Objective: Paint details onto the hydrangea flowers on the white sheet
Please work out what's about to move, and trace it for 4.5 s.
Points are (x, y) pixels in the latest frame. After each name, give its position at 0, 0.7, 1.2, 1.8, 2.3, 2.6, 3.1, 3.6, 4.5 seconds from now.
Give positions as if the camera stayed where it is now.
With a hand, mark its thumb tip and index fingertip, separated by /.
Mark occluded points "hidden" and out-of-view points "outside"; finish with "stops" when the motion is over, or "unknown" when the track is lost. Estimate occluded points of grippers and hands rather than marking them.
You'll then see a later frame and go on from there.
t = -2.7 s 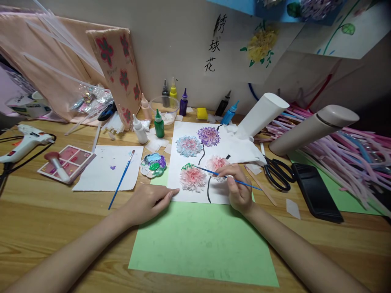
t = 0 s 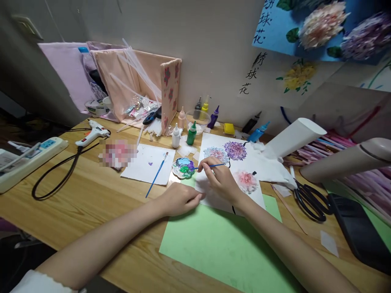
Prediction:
thin blue paintbrush: (210, 166) (253, 162) (248, 163) (248, 164) (248, 164) (248, 164) (263, 164) (212, 170) (259, 185)
left hand: (202, 196)/(196, 204) (203, 195)/(199, 202) (203, 195)/(201, 200) (203, 195)/(200, 201) (203, 195)/(201, 201) (204, 195)/(202, 200) (203, 195)/(199, 202) (203, 196)/(198, 204) (201, 195)/(206, 196)
right hand: (203, 164)/(199, 170) (256, 154)/(247, 164) (251, 155)/(243, 165) (249, 157)/(241, 166) (248, 158)/(240, 167) (249, 158)/(240, 168) (265, 158)/(250, 165) (209, 170)/(202, 174) (262, 185)/(251, 186)

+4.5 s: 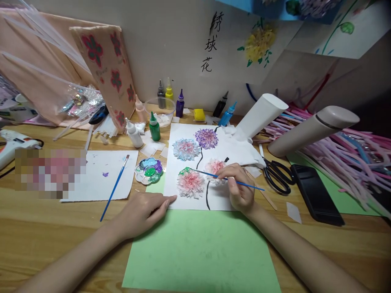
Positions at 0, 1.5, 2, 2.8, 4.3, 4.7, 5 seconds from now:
thin blue paintbrush: (227, 179) (226, 178) (193, 161) (225, 165) (228, 159) (225, 160) (182, 178)
left hand: (168, 203)/(176, 201) (168, 203)/(175, 203) (170, 203)/(169, 210) (168, 203)/(170, 208) (169, 202)/(170, 207) (169, 203)/(174, 205) (170, 203)/(165, 214)
right hand: (230, 178)/(219, 181) (229, 175)/(218, 179) (192, 156)/(183, 166) (226, 158)/(216, 170) (229, 153)/(219, 163) (223, 158)/(213, 161) (178, 180)/(171, 180)

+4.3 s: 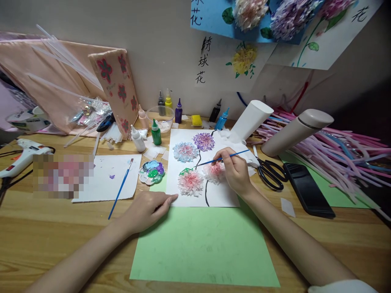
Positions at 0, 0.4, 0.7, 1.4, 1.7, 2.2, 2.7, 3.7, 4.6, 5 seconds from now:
thin blue paintbrush: (222, 158) (220, 159) (182, 175) (175, 175) (204, 149) (216, 152) (213, 155) (218, 152) (194, 166) (174, 171)
left hand: (171, 200)/(172, 206) (172, 200)/(176, 203) (173, 201)/(168, 211) (172, 201)/(166, 212) (172, 201)/(169, 211) (171, 200)/(176, 202) (171, 200)/(176, 202) (171, 200)/(176, 202) (172, 200)/(173, 206) (172, 200)/(169, 210)
right hand: (222, 152)/(214, 162) (217, 156)/(209, 160) (179, 177)/(172, 177) (172, 175)/(166, 178) (204, 148)/(196, 151) (213, 144)/(211, 156) (209, 146)/(209, 160) (214, 143)/(213, 155) (195, 163)/(191, 164) (172, 172)/(170, 174)

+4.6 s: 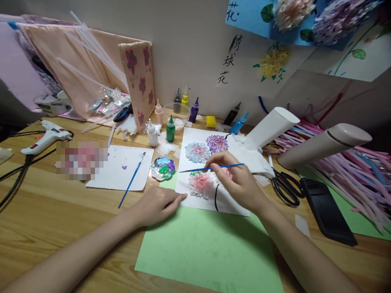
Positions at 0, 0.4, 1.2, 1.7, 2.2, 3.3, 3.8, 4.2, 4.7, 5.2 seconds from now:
thin blue paintbrush: (212, 168) (189, 170) (237, 163) (238, 161) (238, 160) (238, 158) (236, 158) (237, 158) (235, 159) (194, 166)
right hand: (213, 165)/(208, 164) (187, 170)/(183, 172) (238, 155)/(229, 167) (242, 152)/(233, 165) (239, 153)/(229, 164) (241, 148)/(230, 160) (238, 149)/(227, 160) (239, 149)/(230, 163) (237, 150)/(228, 162) (194, 163)/(186, 170)

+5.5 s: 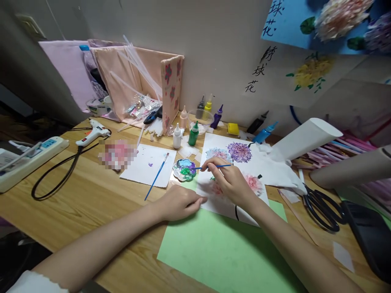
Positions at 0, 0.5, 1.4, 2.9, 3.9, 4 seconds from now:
thin blue paintbrush: (210, 167) (280, 175) (272, 182) (275, 176) (227, 171) (215, 171)
left hand: (203, 200)/(195, 209) (202, 203)/(205, 201) (201, 200)/(207, 200) (201, 200)/(207, 200) (205, 200)/(200, 206) (204, 200)/(200, 207)
right hand: (208, 165)/(202, 172) (294, 165)/(271, 175) (279, 177)/(261, 185) (282, 169)/(264, 178) (227, 168)/(219, 174) (216, 169)/(210, 175)

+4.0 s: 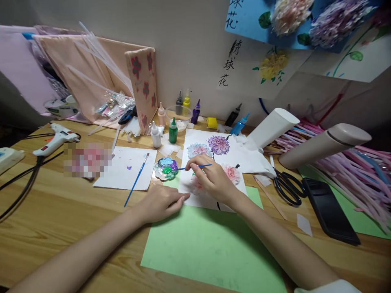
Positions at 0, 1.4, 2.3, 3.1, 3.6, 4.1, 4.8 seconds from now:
thin blue paintbrush: (192, 168) (244, 180) (245, 188) (241, 193) (245, 189) (248, 191) (245, 188)
right hand: (192, 165)/(187, 172) (248, 177)/(239, 182) (246, 186)/(237, 190) (241, 190)/(231, 194) (246, 186)/(233, 189) (247, 188)/(234, 190) (246, 184)/(235, 187)

